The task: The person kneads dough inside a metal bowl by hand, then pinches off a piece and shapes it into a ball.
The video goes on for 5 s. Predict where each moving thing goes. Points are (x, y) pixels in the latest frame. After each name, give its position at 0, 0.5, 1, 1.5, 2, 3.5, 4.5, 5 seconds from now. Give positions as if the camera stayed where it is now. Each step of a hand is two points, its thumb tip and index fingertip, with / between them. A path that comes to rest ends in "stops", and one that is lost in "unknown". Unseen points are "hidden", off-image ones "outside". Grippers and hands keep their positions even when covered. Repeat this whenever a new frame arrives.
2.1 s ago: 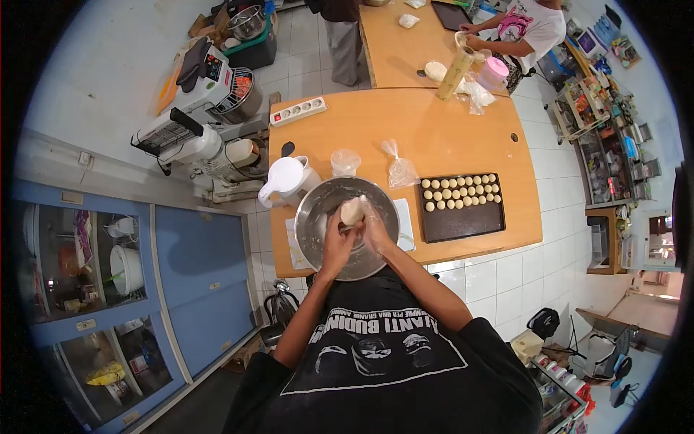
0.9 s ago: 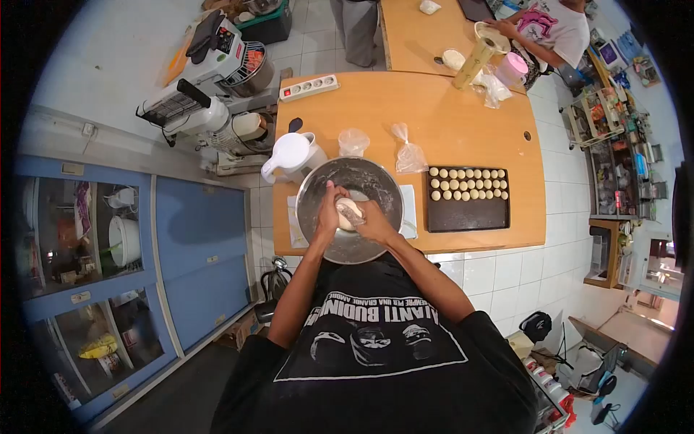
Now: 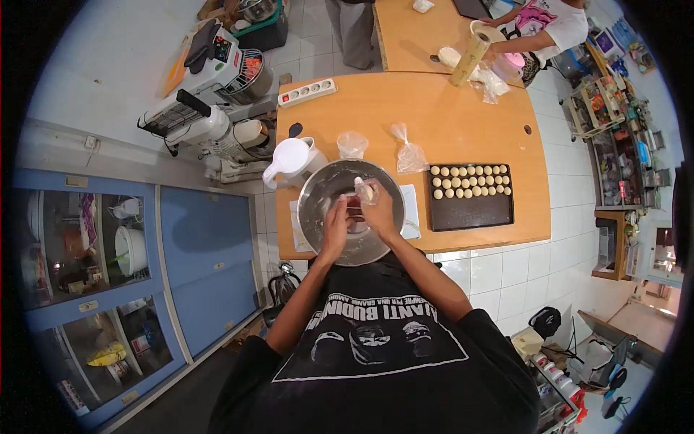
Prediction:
lump of pale dough: (367, 193) (360, 201) (346, 205) (347, 207) (346, 218) (344, 202) (344, 206) (350, 216)
left hand: (341, 196)/(356, 202) (340, 193)/(354, 189) (336, 198)/(352, 204) (331, 192)/(345, 199) (336, 192)/(353, 200) (335, 193)/(352, 192) (343, 205)/(341, 199) (338, 200)/(353, 212)
right hand: (359, 187)/(362, 187) (346, 194)/(346, 200) (343, 203)/(342, 190) (349, 208)/(350, 196) (340, 207)/(348, 212) (340, 197)/(347, 177) (347, 206)/(349, 209) (343, 216)/(342, 219)

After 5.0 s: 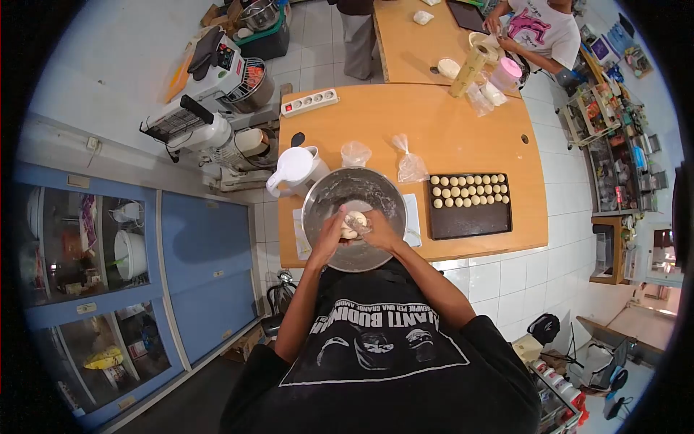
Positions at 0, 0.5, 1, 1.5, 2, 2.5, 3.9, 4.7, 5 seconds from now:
lump of pale dough: (354, 224) (351, 225) (344, 213) (355, 215) (342, 217) (351, 220) (349, 223) (371, 221) (358, 206)
left hand: (342, 209)/(356, 221) (341, 209)/(338, 208) (355, 213)/(354, 192) (366, 223)/(362, 198) (325, 199)/(346, 193) (344, 203)/(343, 209) (337, 202)/(347, 205) (332, 205)/(351, 211) (344, 204)/(356, 200)
right hand: (347, 224)/(346, 227) (350, 223)/(348, 221) (349, 217)/(343, 207) (355, 206)/(346, 204) (347, 221)/(344, 204) (353, 216)/(355, 208) (359, 206)/(359, 194) (367, 198)/(366, 212) (367, 195)/(353, 197)

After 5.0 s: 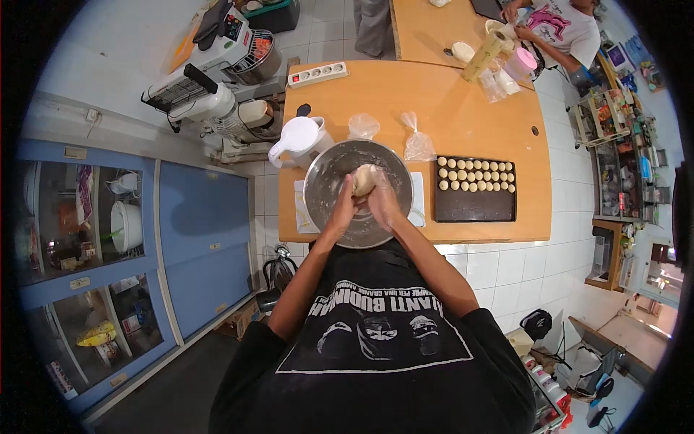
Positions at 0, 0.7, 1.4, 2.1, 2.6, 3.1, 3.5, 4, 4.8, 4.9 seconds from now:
lump of pale dough: (363, 180) (353, 181) (362, 191) (363, 201) (359, 191) (361, 203) (356, 191) (364, 201) (343, 189) (344, 191)
left hand: (349, 176)/(361, 174) (343, 182)/(352, 178) (358, 192)/(365, 185) (357, 192)/(370, 189) (355, 186)/(368, 181) (357, 183)/(372, 192) (343, 176)/(359, 177) (361, 188)/(367, 188) (325, 169)/(346, 170) (329, 171)/(357, 170)
right hand: (374, 169)/(358, 170) (357, 185)/(357, 173) (364, 179)/(366, 175) (364, 177)/(367, 182) (359, 183)/(361, 175) (362, 179)/(365, 182) (355, 181)/(360, 178) (372, 165)/(372, 185) (350, 186)/(349, 175) (347, 192)/(349, 174)

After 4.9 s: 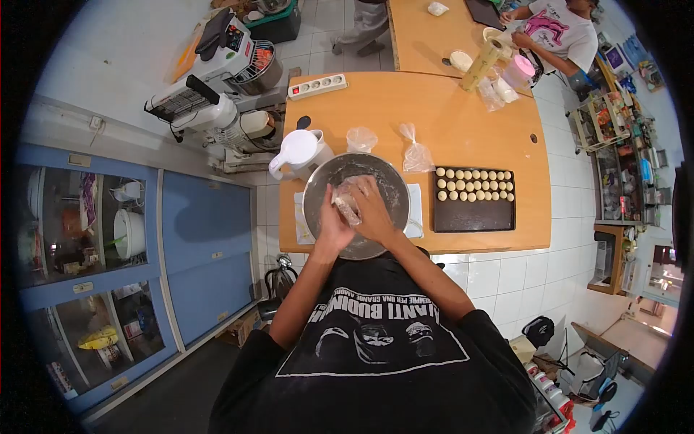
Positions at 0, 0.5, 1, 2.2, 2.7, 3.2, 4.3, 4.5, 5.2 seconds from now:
lump of pale dough: (342, 204) (339, 206) (337, 208) (376, 201) (349, 203) (355, 217) (359, 210) (351, 207) (349, 208)
left hand: (326, 184)/(354, 182) (348, 197)/(360, 189) (325, 190)/(342, 190) (354, 200)/(357, 197) (343, 200)/(346, 189) (364, 227)/(354, 206) (359, 219)/(355, 206) (356, 220)/(351, 198) (348, 218)/(348, 201)
right hand: (344, 205)/(346, 188) (358, 188)/(365, 200) (379, 174)/(370, 182) (372, 180)/(370, 196) (357, 205)/(356, 189) (361, 222)/(358, 205) (362, 205)/(360, 201) (357, 208)/(359, 195) (356, 208)/(351, 200)

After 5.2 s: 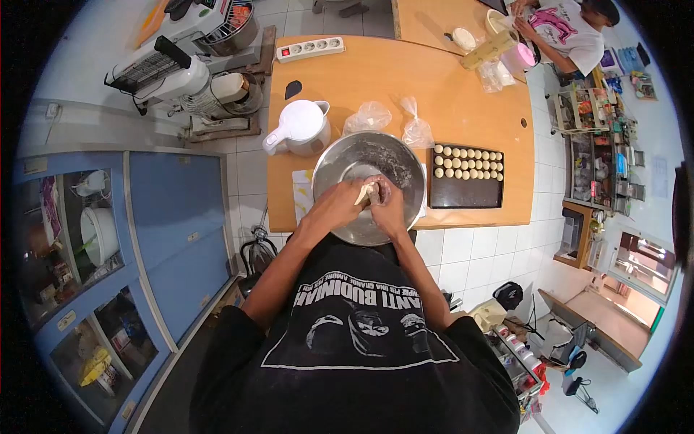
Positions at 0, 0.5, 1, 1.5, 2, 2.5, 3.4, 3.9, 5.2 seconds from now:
lump of pale dough: (364, 193) (362, 194) (360, 209) (353, 195) (366, 187) (368, 198) (362, 193) (358, 189) (367, 183)
small dough ball: hidden hidden hidden (383, 205) (388, 198) (390, 196) (385, 191) hidden (414, 183)
left hand: (366, 204)/(363, 185) (367, 203)/(359, 171) (366, 227)/(359, 216) (366, 207)/(360, 202) (363, 202)/(369, 178) (371, 214)/(377, 187) (365, 182)/(369, 184) (367, 190)/(364, 184) (363, 173)/(366, 170)
right hand: (371, 192)/(366, 184) (379, 191)/(374, 178) (376, 215)/(368, 205) (377, 213)/(377, 201) (390, 206)/(390, 189) (384, 201)/(389, 189) (380, 197)/(383, 183) (371, 200)/(376, 187) (412, 187)/(416, 175)

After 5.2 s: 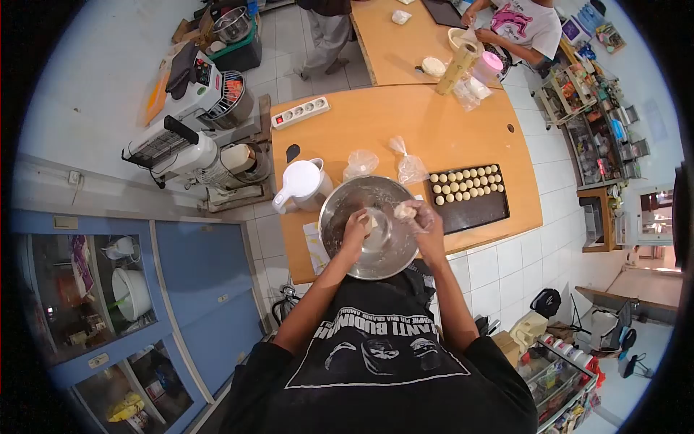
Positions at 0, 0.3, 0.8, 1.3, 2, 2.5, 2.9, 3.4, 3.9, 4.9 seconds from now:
small dough ball: (404, 212) (367, 227) (361, 225) (358, 228) hidden hidden hidden hidden (354, 227) (352, 227)
left hand: (364, 215)/(367, 212) (352, 204)/(365, 199) (352, 198)/(369, 192) (355, 202)/(363, 191) (350, 215)/(361, 192) (348, 208)/(354, 179) (347, 202)/(347, 174) (338, 192)/(346, 170) (337, 191)/(366, 171) (331, 193)/(370, 180)
right hand: (403, 216)/(404, 205) (367, 235)/(366, 221) (362, 235)/(358, 221) (364, 229)/(372, 198) (357, 213)/(364, 170) (347, 221)/(354, 169) (358, 206)/(357, 158) (353, 213)/(348, 170) (345, 237)/(386, 181) (352, 236)/(376, 188)

